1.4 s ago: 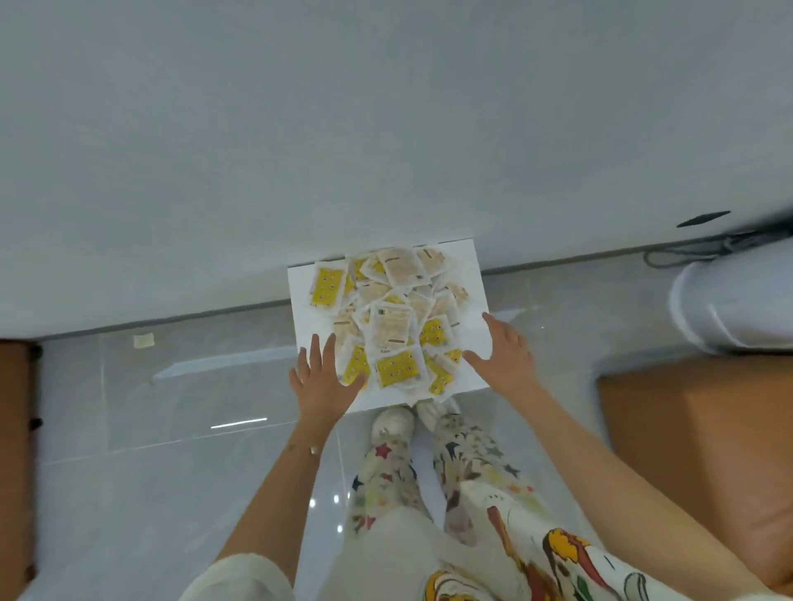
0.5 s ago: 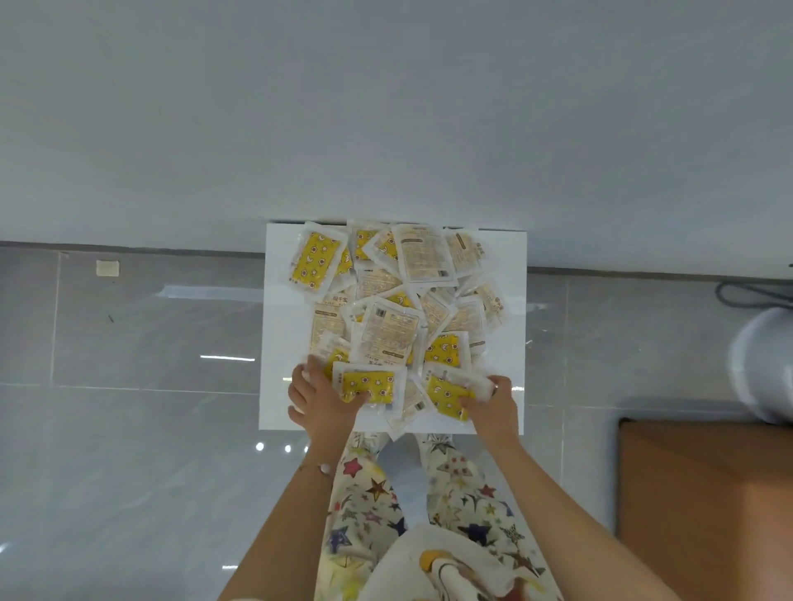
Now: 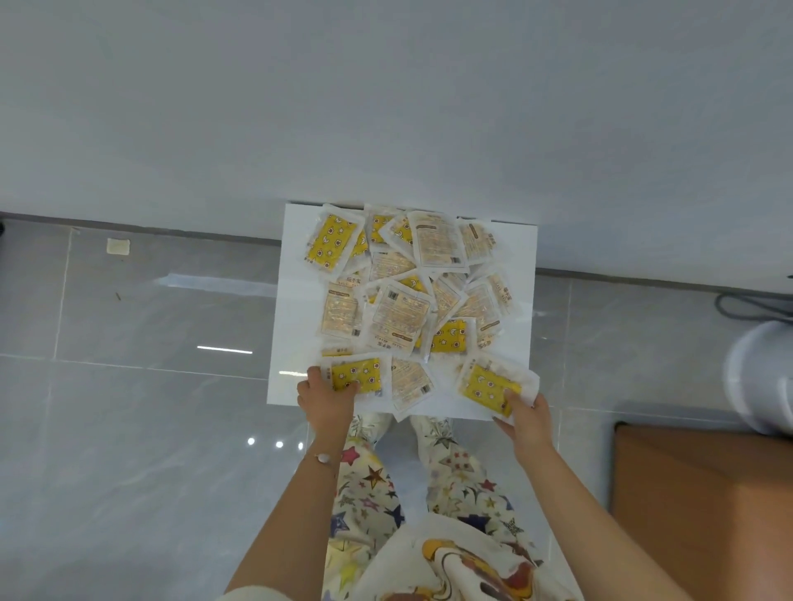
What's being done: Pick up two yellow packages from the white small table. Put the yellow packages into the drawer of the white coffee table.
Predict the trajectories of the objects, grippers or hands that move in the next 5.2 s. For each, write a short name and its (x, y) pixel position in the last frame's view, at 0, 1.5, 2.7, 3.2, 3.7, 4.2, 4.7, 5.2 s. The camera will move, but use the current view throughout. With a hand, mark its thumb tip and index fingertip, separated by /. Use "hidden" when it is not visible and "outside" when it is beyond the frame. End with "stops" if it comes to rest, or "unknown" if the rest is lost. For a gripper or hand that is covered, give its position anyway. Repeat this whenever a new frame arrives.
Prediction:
bunch of yellow-and-white packets: (356, 374) outside outside outside outside outside outside outside
bunch of yellow-and-white packets: (493, 388) outside outside outside outside outside outside outside
left hand: (359, 386)/(326, 379) outside outside outside outside outside outside outside
right hand: (506, 393)/(515, 386) outside outside outside outside outside outside outside

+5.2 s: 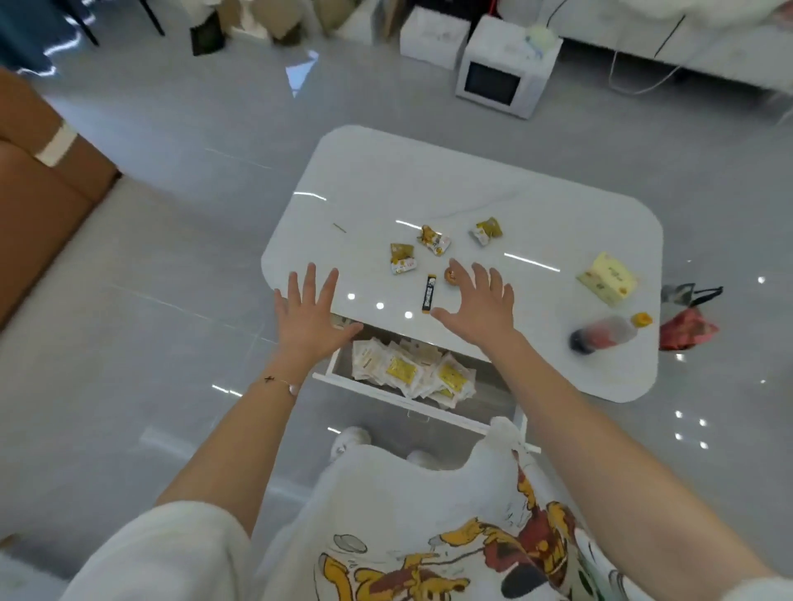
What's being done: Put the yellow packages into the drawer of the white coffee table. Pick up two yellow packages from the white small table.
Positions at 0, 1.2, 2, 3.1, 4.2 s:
left hand: (361, 319)/(331, 264) outside outside outside outside
right hand: (432, 305)/(456, 257) outside outside outside outside

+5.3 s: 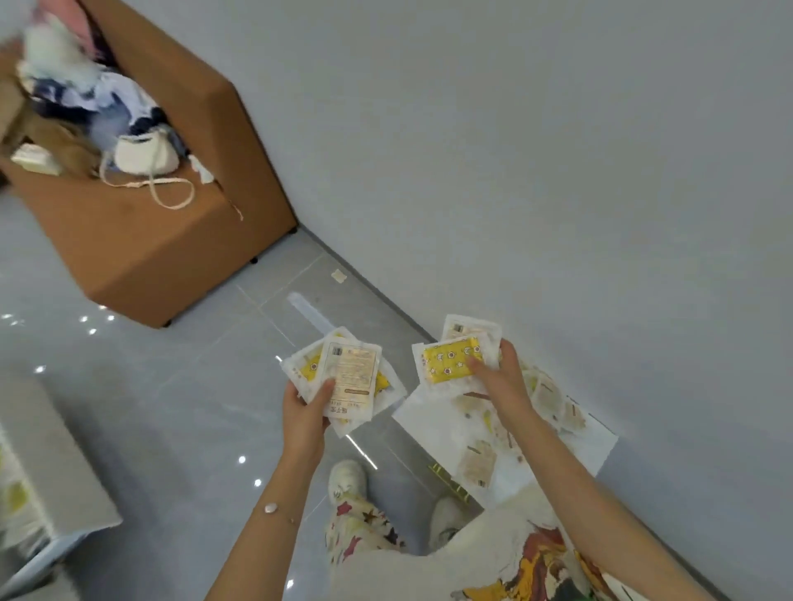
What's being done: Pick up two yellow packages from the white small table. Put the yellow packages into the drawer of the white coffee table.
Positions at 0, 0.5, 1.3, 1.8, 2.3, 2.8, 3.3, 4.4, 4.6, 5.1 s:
fanned bunch of yellow packets, printed back on top: (347, 378) (65, 425) outside outside outside outside (7, 525) outside outside hidden
pair of yellow-and-white packets: (456, 354) (176, 332) outside outside outside outside outside outside outside hidden
left hand: (334, 381)/(326, 368) (51, 433)/(35, 428) outside outside outside outside (14, 530)/(21, 538) outside outside outside
right hand: (467, 356)/(486, 337) (187, 330)/(202, 306) outside outside outside outside outside outside outside outside

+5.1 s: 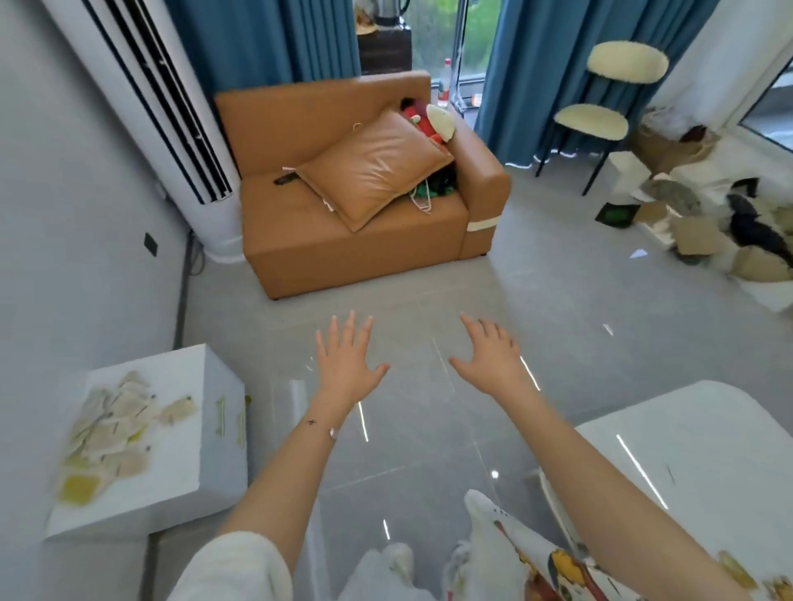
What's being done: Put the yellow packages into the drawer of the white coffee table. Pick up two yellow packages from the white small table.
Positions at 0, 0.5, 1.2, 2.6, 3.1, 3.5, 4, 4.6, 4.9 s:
pair of yellow patterned packets: (79, 488) (79, 488) (79, 488) (79, 488) (73, 489) (86, 474) (99, 458) (98, 455) (70, 449)
pair of packets with pale printed backs: hidden hidden hidden (56, 411) (66, 417) (81, 399) (97, 389) (95, 385) (56, 384)
left hand: (388, 358)/(367, 312) (259, 303)/(223, 278) (144, 316)/(92, 322) (124, 446)/(88, 484) (91, 474)/(80, 502) (104, 461)/(94, 484) (103, 455)/(90, 475) (95, 454)/(84, 474) (65, 449)/(57, 462)
right hand: (452, 356)/(467, 312) (314, 274)/(311, 242) (177, 251)/(153, 231) (107, 377)/(99, 367) (93, 415)/(97, 400) (114, 395)/(113, 389) (129, 390)/(120, 388) (126, 386)/(117, 383) (91, 382)/(77, 381)

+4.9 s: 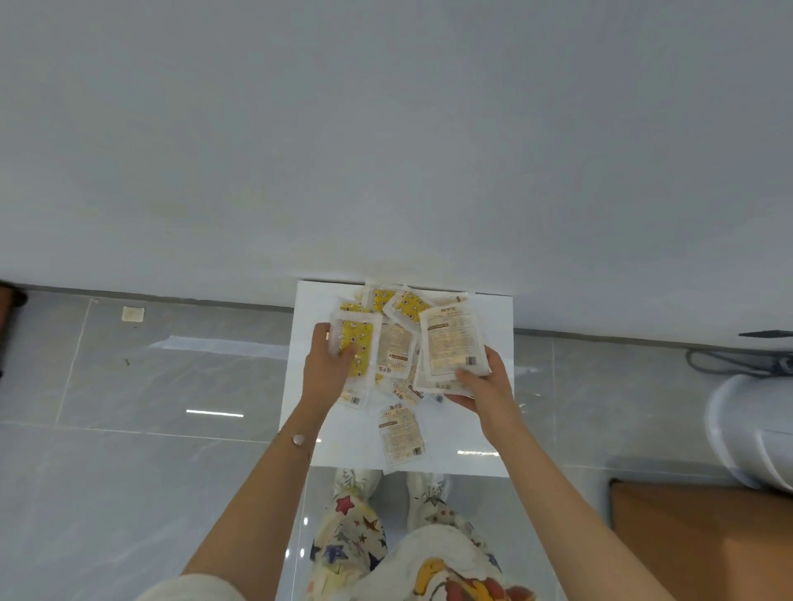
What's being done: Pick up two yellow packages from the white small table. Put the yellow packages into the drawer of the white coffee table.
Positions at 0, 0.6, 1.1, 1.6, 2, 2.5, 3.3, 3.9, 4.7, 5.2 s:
pair of yellow patterned packets: (354, 344) outside outside hidden hidden hidden outside outside outside outside
pair of packets with pale printed backs: (451, 346) (160, 422) outside outside outside hidden outside outside outside hidden
left hand: (354, 342)/(340, 332) outside unknown
right hand: (455, 372)/(466, 345) (197, 462)/(198, 393) outside outside outside unknown

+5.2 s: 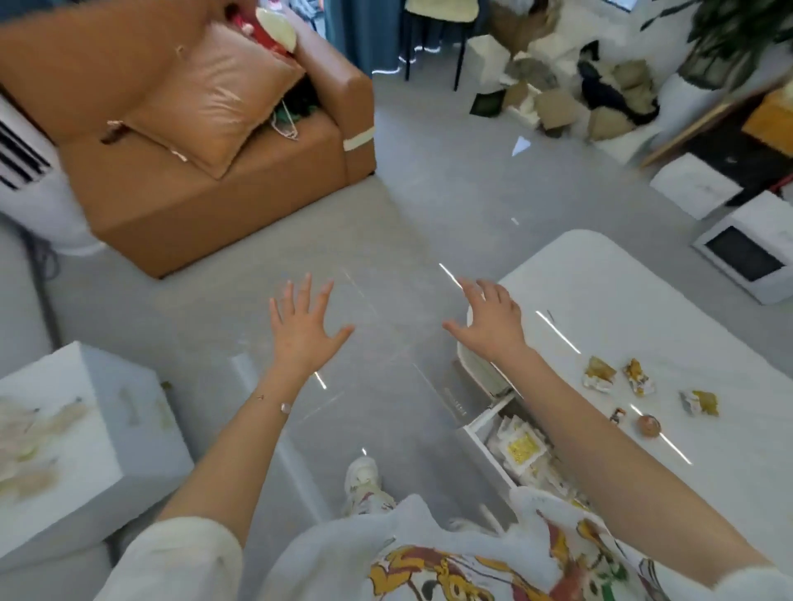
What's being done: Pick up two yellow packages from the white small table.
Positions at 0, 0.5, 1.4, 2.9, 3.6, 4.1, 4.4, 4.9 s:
bunch of packets with pale printed backs: hidden hidden hidden outside (1, 474) outside outside (77, 569)
pair of packets with pale printed backs: hidden hidden hidden outside (3, 412) outside outside outside
left hand: (353, 322)/(327, 280) (162, 300)/(118, 271) outside outside/(17, 512) (16, 468)/(34, 478) (2, 493)/(11, 499) outside (104, 545)/(137, 561)
right hand: (445, 320)/(463, 277) (246, 255)/(251, 213) (12, 247)/outside (11, 415)/outside (11, 406)/(2, 403) outside outside outside

